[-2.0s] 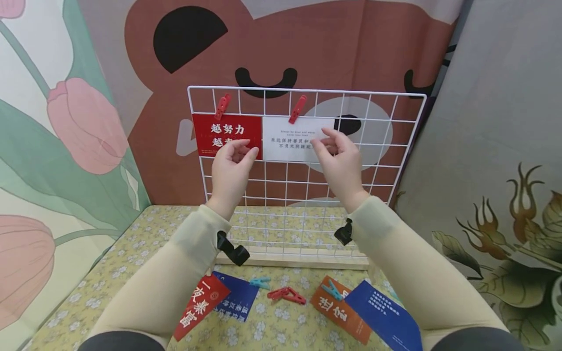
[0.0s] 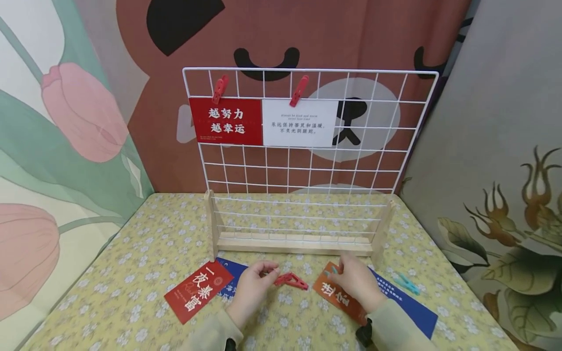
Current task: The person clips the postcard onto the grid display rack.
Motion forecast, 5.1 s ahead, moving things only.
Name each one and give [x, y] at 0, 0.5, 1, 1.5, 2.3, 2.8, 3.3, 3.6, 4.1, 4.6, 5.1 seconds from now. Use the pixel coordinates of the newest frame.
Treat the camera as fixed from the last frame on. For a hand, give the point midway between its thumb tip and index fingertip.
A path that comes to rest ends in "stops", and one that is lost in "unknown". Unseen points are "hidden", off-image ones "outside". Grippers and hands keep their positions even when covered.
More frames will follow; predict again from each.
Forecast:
blue postcard with small horizontal text: [405, 304] [405, 304] [405, 304] [405, 304] [405, 304] [405, 304] [406, 296] [403, 293] [383, 299] [376, 296] [368, 284]
turquoise clothespin: [335, 274] [336, 269] [335, 267] [339, 267] [382, 264] [411, 273] [413, 273] [411, 272] [404, 272] [403, 272] [403, 267]
left hand: [281, 269] [285, 285] [287, 291] [303, 290] [341, 294] [366, 277] [384, 286] [379, 293] [358, 289] [353, 287] [345, 270]
right hand: [336, 276] [336, 278] [336, 276] [338, 267] [382, 267] [410, 273] [414, 275] [413, 274] [405, 272] [405, 272] [404, 268]

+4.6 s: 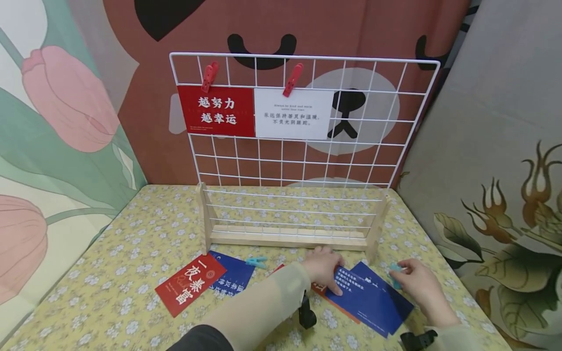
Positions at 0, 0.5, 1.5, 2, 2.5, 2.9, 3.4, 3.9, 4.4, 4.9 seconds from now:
blue postcard with small horizontal text: [362, 300] [356, 289] [350, 266] [352, 257] [355, 234] [358, 204] [367, 164] [373, 136] [374, 119] [371, 120]
turquoise clothespin: [396, 268] [397, 264] [397, 257] [402, 242] [413, 209] [411, 184] [409, 145] [410, 111] [396, 82] [383, 79]
left hand: [346, 282] [339, 265] [330, 247] [329, 237] [331, 214] [330, 185] [336, 146] [342, 118] [344, 101] [344, 97]
right hand: [399, 268] [398, 263] [403, 245] [413, 233] [426, 203] [425, 177] [424, 136] [425, 99] [410, 68] [397, 64]

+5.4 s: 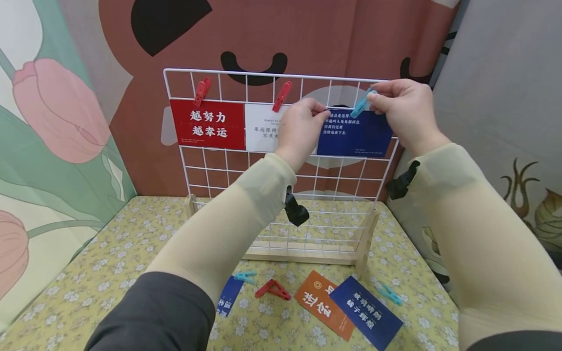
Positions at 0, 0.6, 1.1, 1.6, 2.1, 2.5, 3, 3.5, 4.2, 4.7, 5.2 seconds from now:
red postcard reading 一夜暴富: [159, 293] [159, 293] [159, 293] [159, 293] [159, 293] [159, 293] [159, 293] [159, 293] [175, 302] [183, 302] [180, 304]
left hand: [331, 111] [327, 112] [309, 131] [286, 169] [264, 205] [248, 229] [226, 248] [191, 260] [194, 283] [205, 281] [202, 279]
right hand: [372, 88] [375, 87] [388, 113] [376, 167] [371, 217] [367, 252] [381, 275] [379, 279] [381, 285] stops

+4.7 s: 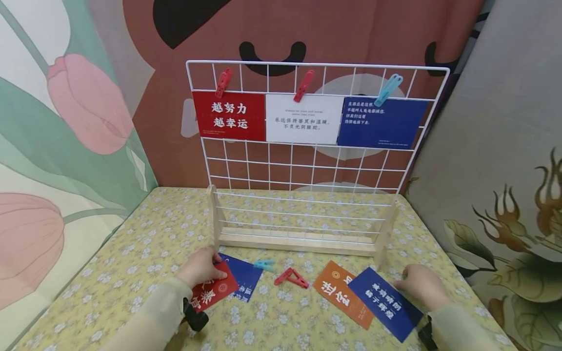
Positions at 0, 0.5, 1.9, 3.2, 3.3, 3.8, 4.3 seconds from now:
red postcard reading 一夜暴富: [213, 288] [211, 289] [204, 276] [229, 207] [229, 202] [229, 190] [228, 187]
turquoise clothespin: hidden hidden [377, 244] [294, 187] [290, 183] [269, 170] [252, 159]
left hand: [225, 270] [222, 268] [205, 245] [214, 189] [214, 185] [214, 172] [212, 166]
right hand: [402, 284] [401, 280] [380, 232] [300, 181] [295, 177] [273, 164] [255, 153]

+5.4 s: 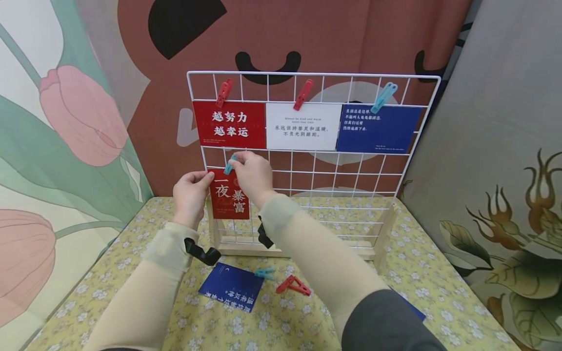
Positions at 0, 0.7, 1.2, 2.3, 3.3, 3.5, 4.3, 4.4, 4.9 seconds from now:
blue postcard with vertical text and crescent moon: [231, 287] [231, 287] [231, 287] [231, 287] [247, 280] [249, 281] [248, 282] [248, 282] [236, 287]
left hand: [212, 172] [212, 174] [218, 186] [237, 243] [241, 271] [250, 276] [245, 278] [246, 277] [234, 281]
right hand: [232, 157] [236, 161] [253, 181] [290, 263] [285, 288] [286, 291] [286, 297] stops

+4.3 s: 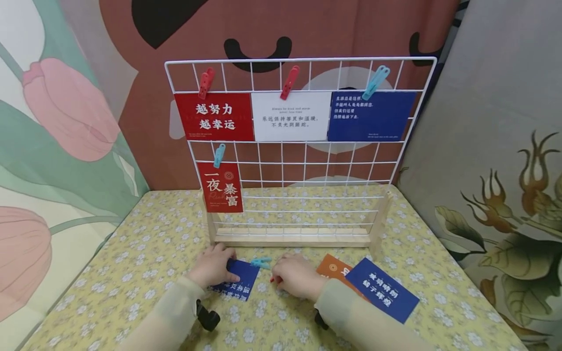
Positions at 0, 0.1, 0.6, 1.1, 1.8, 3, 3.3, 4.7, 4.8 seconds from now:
blue postcard with vertical text and crescent moon: [237, 280] [237, 280] [225, 286] [225, 297] [227, 297] [221, 293] [228, 282] [255, 215] [255, 211]
red clothespin: [277, 279] [277, 279] [277, 279] [276, 279] [275, 277] [274, 254] [279, 247] [287, 185] [286, 182]
left hand: [241, 271] [241, 271] [230, 275] [223, 281] [233, 272] [221, 256] [220, 248] [239, 193] [241, 189]
right hand: [281, 290] [281, 289] [281, 289] [281, 289] [275, 286] [270, 257] [277, 242] [292, 179] [293, 176]

